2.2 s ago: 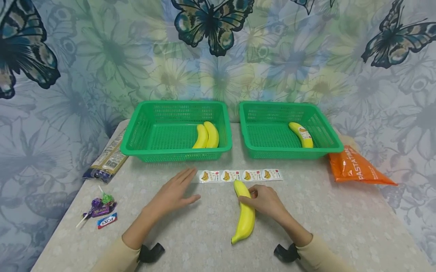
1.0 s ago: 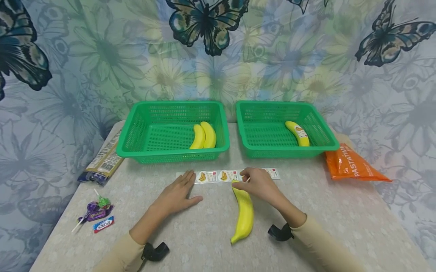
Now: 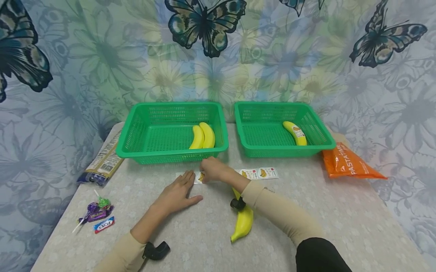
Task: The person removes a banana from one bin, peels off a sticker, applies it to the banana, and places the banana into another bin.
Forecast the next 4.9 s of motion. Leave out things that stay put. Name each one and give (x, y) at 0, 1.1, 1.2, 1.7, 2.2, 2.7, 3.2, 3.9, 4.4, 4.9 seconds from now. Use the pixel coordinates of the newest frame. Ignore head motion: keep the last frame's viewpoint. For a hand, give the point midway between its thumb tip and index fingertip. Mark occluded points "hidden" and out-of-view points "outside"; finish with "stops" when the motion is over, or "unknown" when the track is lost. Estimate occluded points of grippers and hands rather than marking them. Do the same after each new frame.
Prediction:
white banana-print sticker: (202, 178) (205, 178) (207, 178) (216, 175) (224, 175) (229, 175) (234, 178) (248, 203) stops
left hand: (193, 186) (193, 186) (193, 186) (193, 186) (201, 184) (234, 197) (237, 200) (236, 202) (236, 200) (236, 194)
right hand: (200, 180) (200, 174) (201, 174) (208, 169) (216, 168) (223, 168) (229, 171) (242, 195) stops

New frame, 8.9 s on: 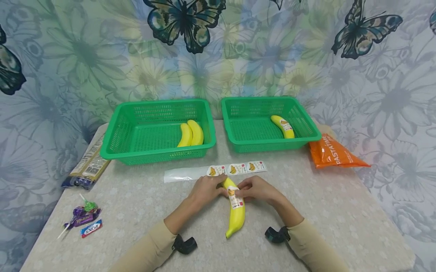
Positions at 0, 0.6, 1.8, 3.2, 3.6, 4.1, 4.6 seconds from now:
yellow banana: (237, 208) (238, 207) (237, 208) (274, 109) (271, 125) (275, 130) (275, 129)
white banana-print sticker: (235, 198) (236, 198) (234, 199) (272, 104) (269, 122) (274, 127) (274, 127)
left hand: (222, 189) (223, 169) unknown
right hand: (230, 193) (229, 192) (226, 194) (264, 102) (261, 119) (268, 127) (268, 125)

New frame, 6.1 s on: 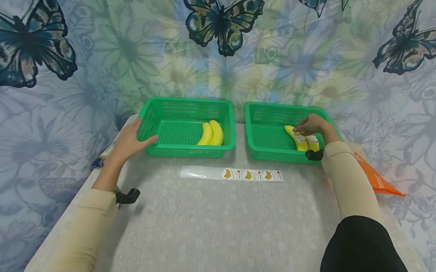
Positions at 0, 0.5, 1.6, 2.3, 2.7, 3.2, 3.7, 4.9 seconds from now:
yellow banana: (206, 134) (206, 134) (206, 134) (204, 136) (203, 136) (204, 133) (207, 124) (245, 172)
right hand: (289, 129) (280, 125) (200, 116) (197, 127) (196, 130) (197, 126) (201, 117) (236, 161)

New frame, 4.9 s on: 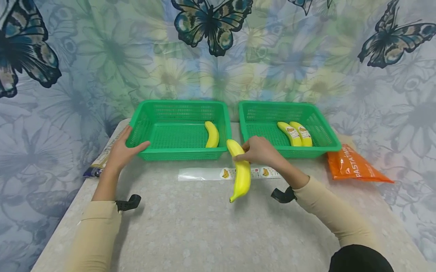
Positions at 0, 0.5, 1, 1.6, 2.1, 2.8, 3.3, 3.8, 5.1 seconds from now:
yellow banana: (243, 171) (251, 204) (252, 208) stops
white banana-print sticker: (228, 174) (228, 174) (228, 174) (228, 174) (228, 174) (228, 174) (228, 174) (228, 174) (243, 171)
right hand: (233, 161) (243, 191) (242, 194) (242, 195) (243, 195) (237, 178) (220, 170) (219, 171) (238, 166)

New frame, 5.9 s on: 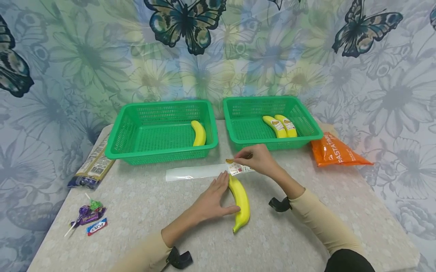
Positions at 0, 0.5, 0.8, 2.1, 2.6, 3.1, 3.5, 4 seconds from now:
white banana-print sticker: (235, 168) (236, 170) (238, 177) (241, 193) stops
right hand: (229, 161) (231, 163) (233, 171) (236, 187) (236, 187) (237, 188) (237, 190) (238, 192)

